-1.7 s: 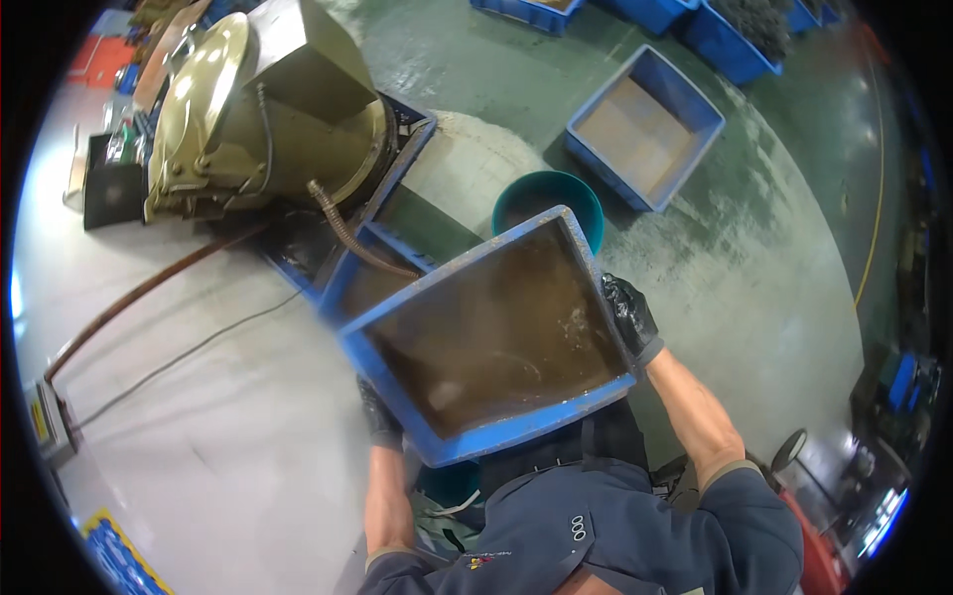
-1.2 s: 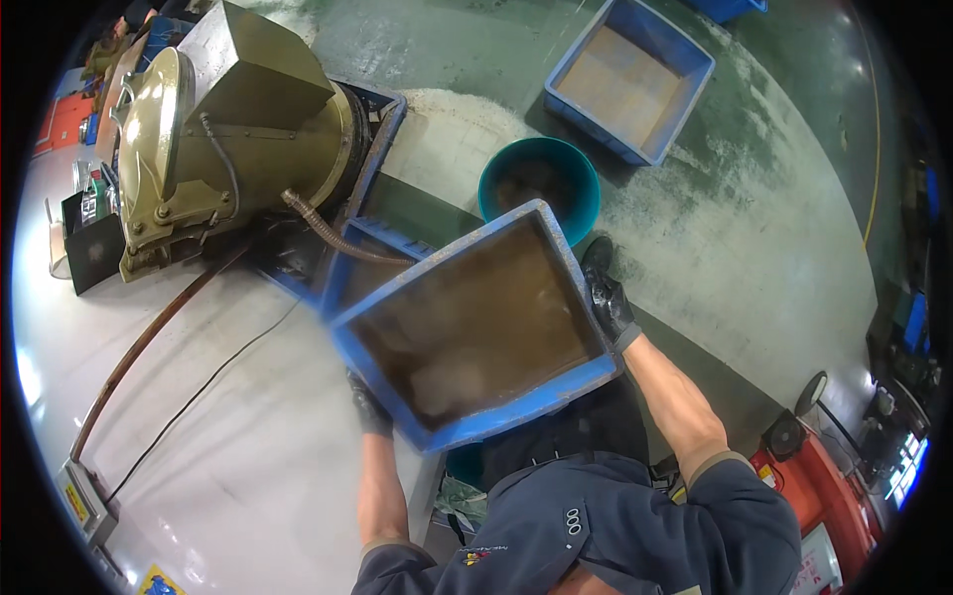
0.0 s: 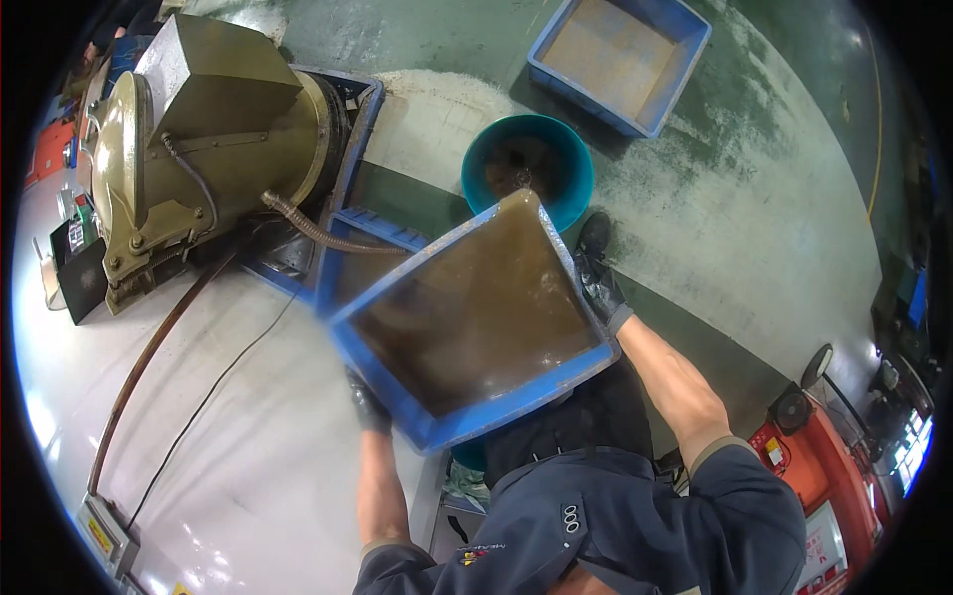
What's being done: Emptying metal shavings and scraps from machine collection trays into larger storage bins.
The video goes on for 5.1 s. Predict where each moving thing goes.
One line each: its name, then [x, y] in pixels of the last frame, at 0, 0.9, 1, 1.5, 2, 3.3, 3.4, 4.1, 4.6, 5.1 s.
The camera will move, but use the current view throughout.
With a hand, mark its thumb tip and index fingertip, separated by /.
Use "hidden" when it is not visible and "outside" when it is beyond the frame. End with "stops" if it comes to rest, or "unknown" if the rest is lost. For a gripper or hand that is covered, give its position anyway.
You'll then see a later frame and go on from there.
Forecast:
blue plastic collection tray: [474, 321] [475, 321] [475, 320] [472, 324] [482, 320] [477, 330] [476, 330] [473, 336] [466, 341] [458, 347]
left hand: [355, 365]/[362, 353] [357, 359]/[361, 348] [356, 359]/[359, 348] [358, 360]/[358, 351] [356, 361]/[358, 351] [352, 365]/[353, 357] [350, 366]/[352, 358] [346, 364]/[357, 362] [322, 372]/[342, 364] [314, 376]/[330, 364]
right hand: [579, 257]/[575, 262] [581, 256]/[576, 263] [580, 255]/[576, 260] [582, 256]/[578, 266] [584, 258]/[580, 259] [581, 261]/[577, 265] [581, 260]/[577, 265] [571, 268]/[568, 278] [566, 270]/[560, 282] [558, 272]/[552, 283]

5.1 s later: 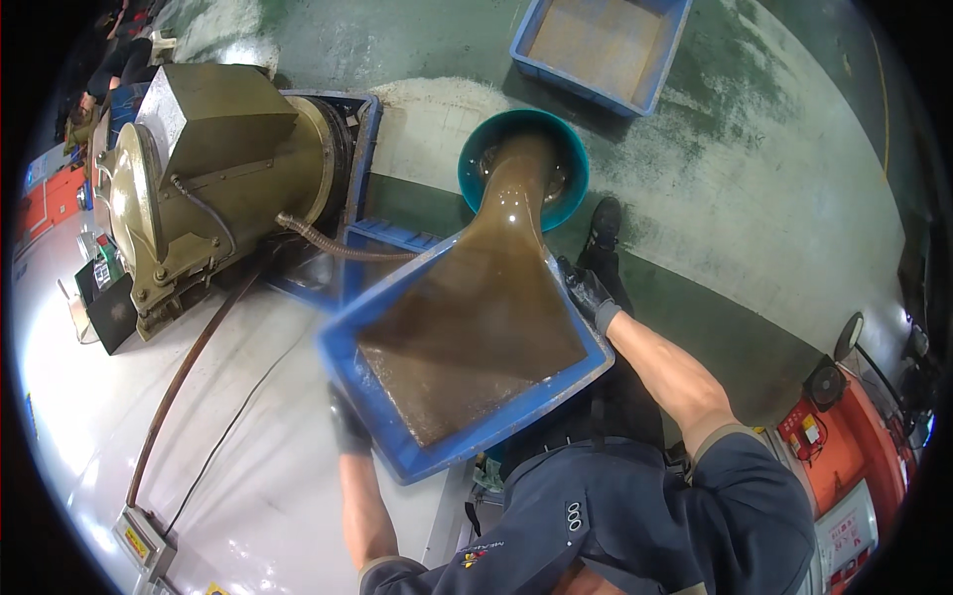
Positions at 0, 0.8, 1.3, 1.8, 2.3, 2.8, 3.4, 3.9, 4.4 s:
blue plastic collection tray: [468, 344] [461, 339] [457, 335] [447, 337] [451, 335] [446, 329] [448, 326] stops
left hand: [334, 380]/[350, 368] [325, 368]/[345, 359] [315, 360]/[331, 351] [313, 351]/[325, 344] [314, 343]/[326, 341] [309, 328]/[322, 326] [313, 318]/[319, 317] [310, 316]/[309, 305] [304, 311]/[304, 300]
right hand: [562, 262]/[559, 273] [553, 258]/[549, 264] [550, 261]/[548, 268] [551, 265]/[547, 261] [552, 251]/[556, 271] [553, 248]/[553, 266] [556, 255]/[551, 252] stops

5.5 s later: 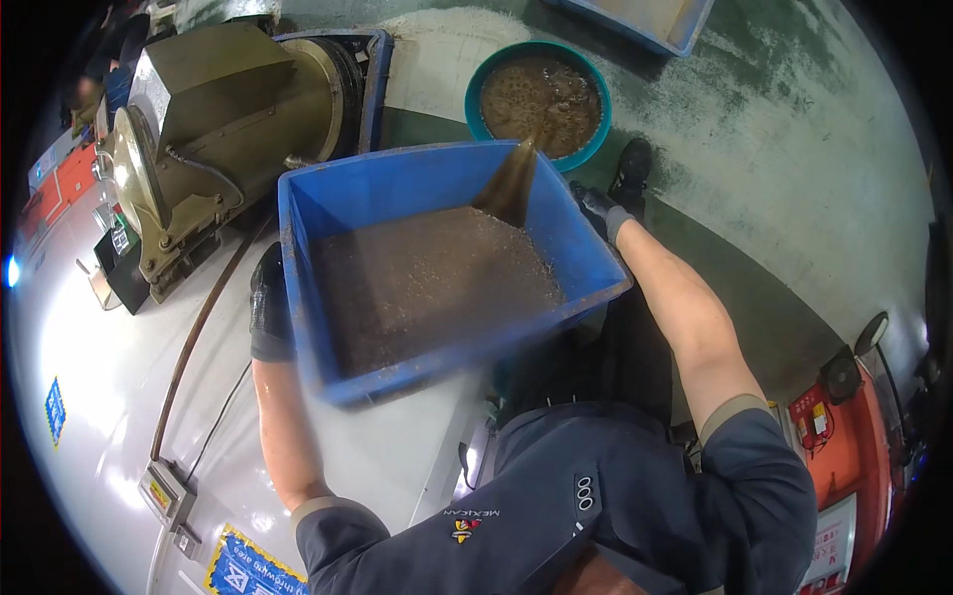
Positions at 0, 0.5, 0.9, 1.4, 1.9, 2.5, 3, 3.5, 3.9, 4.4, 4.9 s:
blue plastic collection tray: [444, 268] [443, 265] [448, 261] [443, 259] [445, 257] [445, 257] [444, 255] [439, 266] [449, 269] [457, 259] [402, 152]
left hand: [294, 262]/[295, 247] [294, 255]/[295, 241] [284, 237]/[291, 215] [278, 231]/[288, 211] [279, 221]/[292, 204] [280, 222]/[290, 201] [273, 206]/[290, 196] [269, 239]/[283, 222] [286, 309]/[294, 294] [322, 369]/[322, 355] [285, 275]/[291, 262]
right hand: [569, 190]/[560, 197] [572, 188]/[563, 193] [579, 186]/[569, 185] [576, 180]/[564, 186] [585, 183]/[567, 189] [588, 182]/[574, 174] [593, 178]/[572, 173] [562, 185]/[551, 191] [566, 192]/[561, 194] [599, 119]/[590, 132] [817, 178]/[811, 188]

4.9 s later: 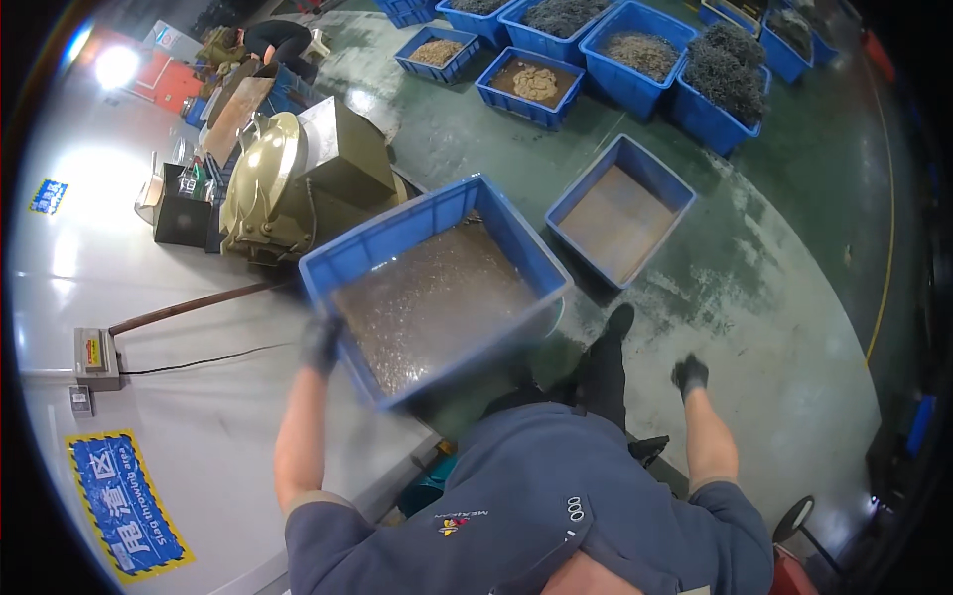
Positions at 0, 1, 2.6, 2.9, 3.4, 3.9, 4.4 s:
blue plastic collection tray: [433, 290] [453, 142] [393, 79] [398, 84] [347, 92] [341, 107] [352, 99]
small hand scraper: hidden hidden [274, 54] [274, 54] [256, 82] [257, 92] [247, 62]
left hand: [343, 313]/[346, 311] [354, 178]/[347, 188] [361, 99]/[360, 112] [377, 104]/[373, 121] [343, 104]/[344, 116] [340, 114]/[340, 128] [344, 114]/[342, 126]
right hand: [688, 360]/[683, 368] [720, 332]/[718, 345] [562, 35]/[563, 44] [402, 34]/[399, 38] [281, 103]/[286, 105] [280, 122]/[280, 117] [271, 87]/[275, 88]

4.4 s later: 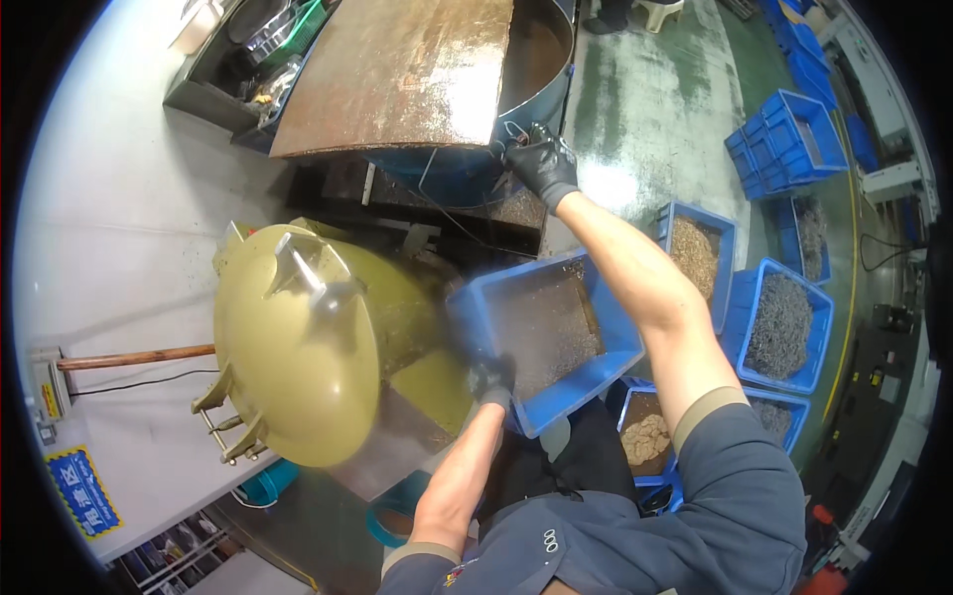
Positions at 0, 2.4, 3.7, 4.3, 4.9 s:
blue plastic collection tray: [546, 338] [755, 508] [771, 524] [775, 523] [775, 533]
small hand scraper: [509, 155] [756, 559] [767, 549] [757, 537] [753, 531]
left hand: [505, 356]/[487, 351] [776, 495]/[784, 473] [778, 524]/[787, 510] [781, 521]/[789, 516] [777, 535]/[787, 528]
right hand: [518, 138]/[526, 140] [714, 521]/[714, 511] [744, 504]/[742, 500] [727, 503]/[723, 497] [724, 498]/[721, 493]

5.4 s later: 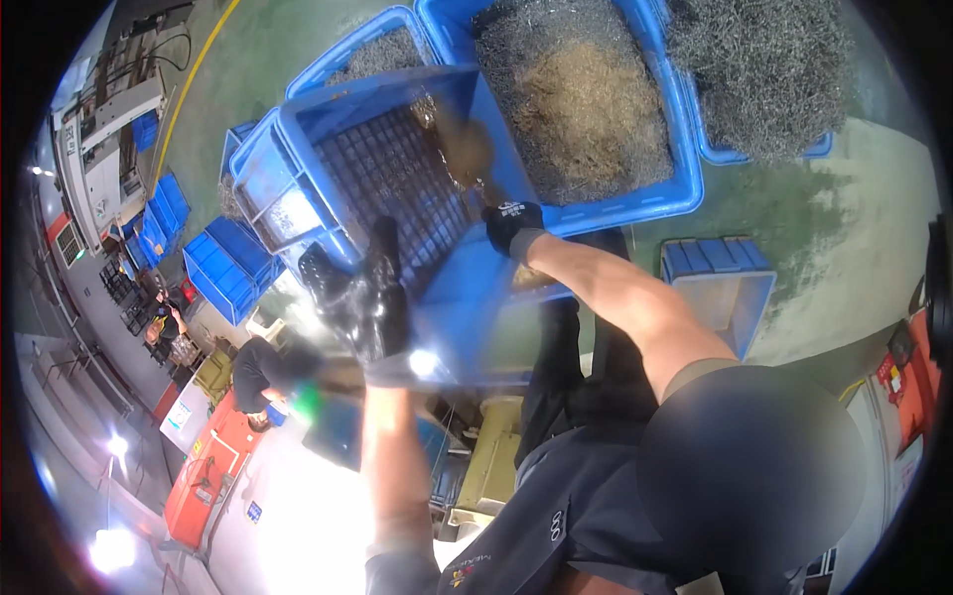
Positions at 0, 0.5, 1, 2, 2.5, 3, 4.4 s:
blue plastic collection tray: [387, 208] [373, 213] [372, 213] [406, 176] [393, 182] [379, 181] [373, 198]
small hand scraper: [475, 168] [479, 168] [500, 172] [407, 218] [449, 139] [430, 138] [449, 105]
left hand: [393, 242]/[368, 219] [396, 248]/[355, 246] [399, 227]/[359, 236] [390, 244]/[369, 243] [364, 233]/[360, 252] [387, 252]/[359, 248] [405, 227]/[357, 239]
right hand: [491, 222]/[487, 223] [502, 202]/[500, 198] [517, 212]/[515, 206] [467, 187]/[449, 184] [430, 161]/[405, 155] [458, 149]/[447, 142] [457, 87]/[467, 88]

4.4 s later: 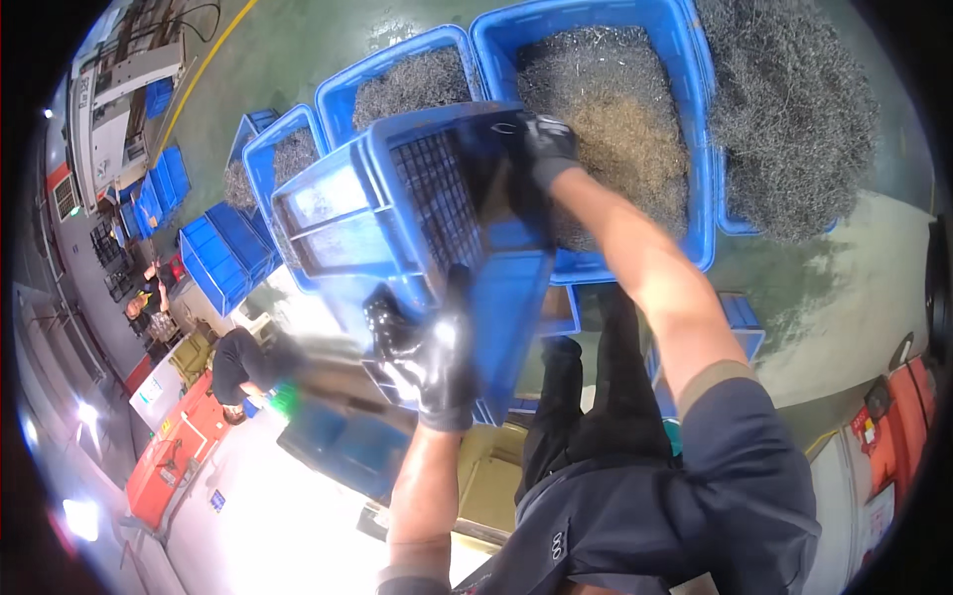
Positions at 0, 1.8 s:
blue plastic collection tray: [424, 245] [451, 246]
small hand scraper: [491, 143] [549, 219]
left hand: [457, 282]/[402, 285] [480, 287]/[452, 275]
right hand: [504, 126]/[511, 127] [554, 228]/[551, 219]

